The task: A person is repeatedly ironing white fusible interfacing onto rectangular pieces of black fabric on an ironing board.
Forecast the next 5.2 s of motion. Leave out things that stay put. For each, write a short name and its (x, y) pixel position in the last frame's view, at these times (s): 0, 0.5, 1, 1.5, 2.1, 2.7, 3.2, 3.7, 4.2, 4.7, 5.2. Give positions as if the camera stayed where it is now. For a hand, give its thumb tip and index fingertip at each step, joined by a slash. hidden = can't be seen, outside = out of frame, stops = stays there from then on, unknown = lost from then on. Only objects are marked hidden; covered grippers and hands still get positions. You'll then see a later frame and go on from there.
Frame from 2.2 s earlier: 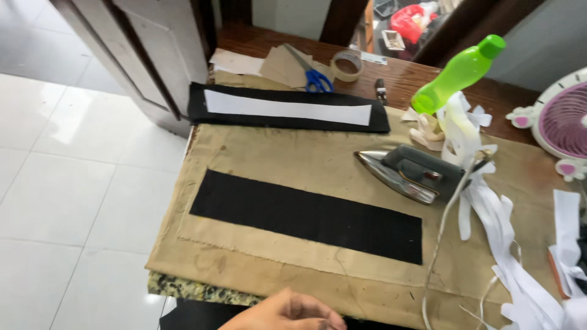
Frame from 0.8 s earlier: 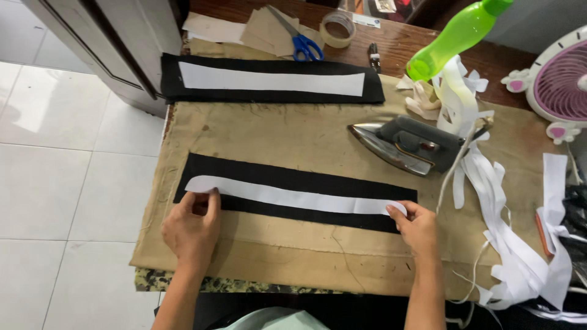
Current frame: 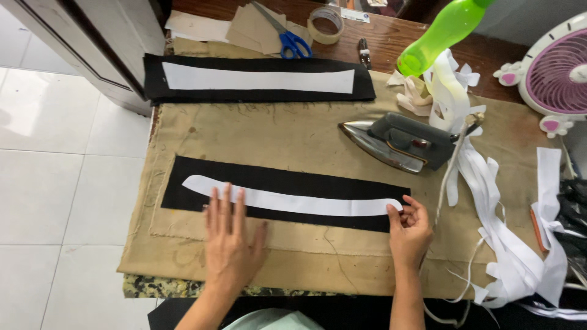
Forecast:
grey electric iron: (401, 142) (401, 142) (401, 142) (401, 142) (401, 142) (401, 142) (401, 142) (401, 142) (400, 139) (379, 212) (383, 212)
left hand: (265, 227)/(238, 194) (279, 236)/(261, 203) (280, 237)/(261, 202) (280, 238)/(264, 202) (278, 236)/(258, 200) (253, 220)/(228, 188) (252, 220)/(229, 188) (252, 220)/(229, 188) (252, 220)/(227, 187) (251, 219)/(226, 187) (242, 217)/(209, 187)
right hand: (391, 210)/(405, 203) (395, 209)/(408, 204) (394, 209)/(407, 205) (380, 218)/(396, 209) (349, 240)/(360, 207) (365, 236)/(381, 205) (365, 235)/(385, 204) (370, 227)/(408, 203) (380, 128)/(410, 130) (357, 213)/(392, 214) (365, 210)/(400, 215)

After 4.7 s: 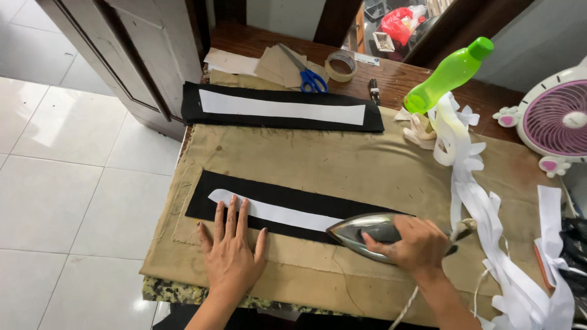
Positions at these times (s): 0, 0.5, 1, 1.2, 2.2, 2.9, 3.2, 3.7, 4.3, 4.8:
grey electric iron: (385, 237) (389, 237) (386, 231) (380, 237) (345, 232) (306, 223) (291, 220) (269, 215) (241, 205) (225, 199)
left hand: (266, 236)/(245, 204) (256, 233)/(230, 203) (251, 234)/(224, 203) (246, 232)/(219, 202) (243, 232)/(216, 202) (229, 234)/(199, 205) (218, 238)/(187, 211) (212, 240)/(184, 213) stops
right hand: (365, 236)/(398, 240) (372, 235)/(405, 241) (367, 225)/(401, 237) (361, 235)/(394, 239) (320, 225)/(355, 234) (279, 216)/(315, 223) (261, 214)/(300, 221) (235, 208)/(274, 213) (205, 198)/(244, 202) (189, 191)/(227, 195)

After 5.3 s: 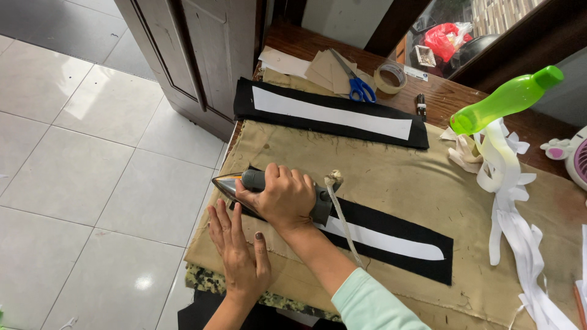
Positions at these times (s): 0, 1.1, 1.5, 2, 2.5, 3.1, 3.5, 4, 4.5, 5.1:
grey electric iron: (271, 193) (270, 197) (283, 205) (323, 221) (364, 236) (421, 256) (440, 264) (451, 270) (458, 267) (411, 257)
left hand: (258, 239)/(237, 210) (257, 241)/(236, 215) (257, 243)/(236, 215) (259, 237)/(247, 213) (268, 215)/(258, 198) (270, 221)/(258, 198) (270, 222)/(259, 199) (268, 221)/(256, 198) (261, 220)/(256, 202) (175, 312)/(171, 308)
right hand: (238, 183)/(275, 192) (235, 182)/(272, 190) (247, 191)/(285, 197) (289, 207)/(328, 217) (335, 230)/(369, 233) (398, 243)/(436, 260) (420, 252)/(459, 268) (433, 259)/(472, 275) (442, 253)/(479, 274) (393, 249)/(425, 253)

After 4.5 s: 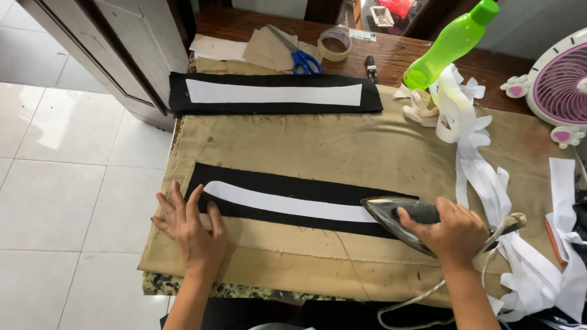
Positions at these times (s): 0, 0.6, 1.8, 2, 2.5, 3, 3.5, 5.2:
grey electric iron: (420, 225) (372, 223) (406, 173) (424, 174) (423, 180) stops
black fabric rectangle: hidden hidden outside outside outside (265, 292) (256, 261) (273, 269)
left hand: (210, 213)/(201, 195) (154, 318)/(153, 314) outside outside outside (221, 265)/(230, 253) (288, 275)/(273, 242) (152, 276)/(157, 276)
right hand: (402, 213)/(440, 227) (351, 218)/(384, 216) (386, 162)/(423, 168) (407, 162)/(444, 167) (322, 304)/(304, 245) (347, 312)/(347, 302) (337, 260)/(339, 267) unknown

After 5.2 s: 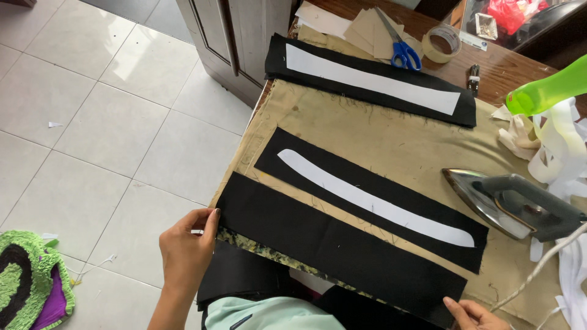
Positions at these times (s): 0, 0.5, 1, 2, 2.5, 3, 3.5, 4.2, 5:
black fabric rectangle: (335, 248) (309, 236) stops
black fabric rectangle: hidden (420, 283) (375, 250) (361, 253) (374, 273) (368, 272) (375, 282) (416, 290) (365, 197)
left hand: (216, 219)/(218, 220) (303, 283)/(307, 238) (366, 261)/(364, 281) (349, 257)/(354, 262) (342, 266)/(354, 281) (355, 268)/(344, 274) (370, 283)/(374, 264) (326, 298)/(325, 271) (287, 157)/(275, 147)

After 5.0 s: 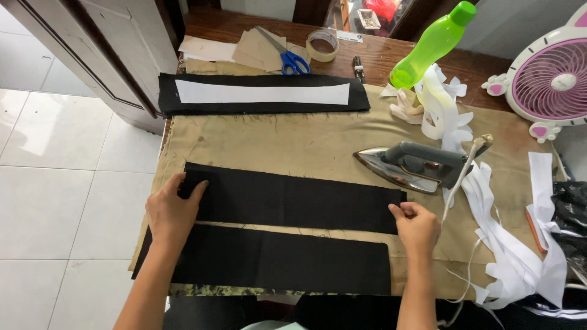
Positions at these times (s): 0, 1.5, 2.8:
white interfacing strip: hidden (492, 205) (527, 200)
left hand: (204, 188)/(189, 182) (197, 211)/(193, 199) (192, 222)/(196, 213)
right hand: (394, 212)/(403, 212) (492, 221)/(497, 216) (552, 226)/(557, 234)

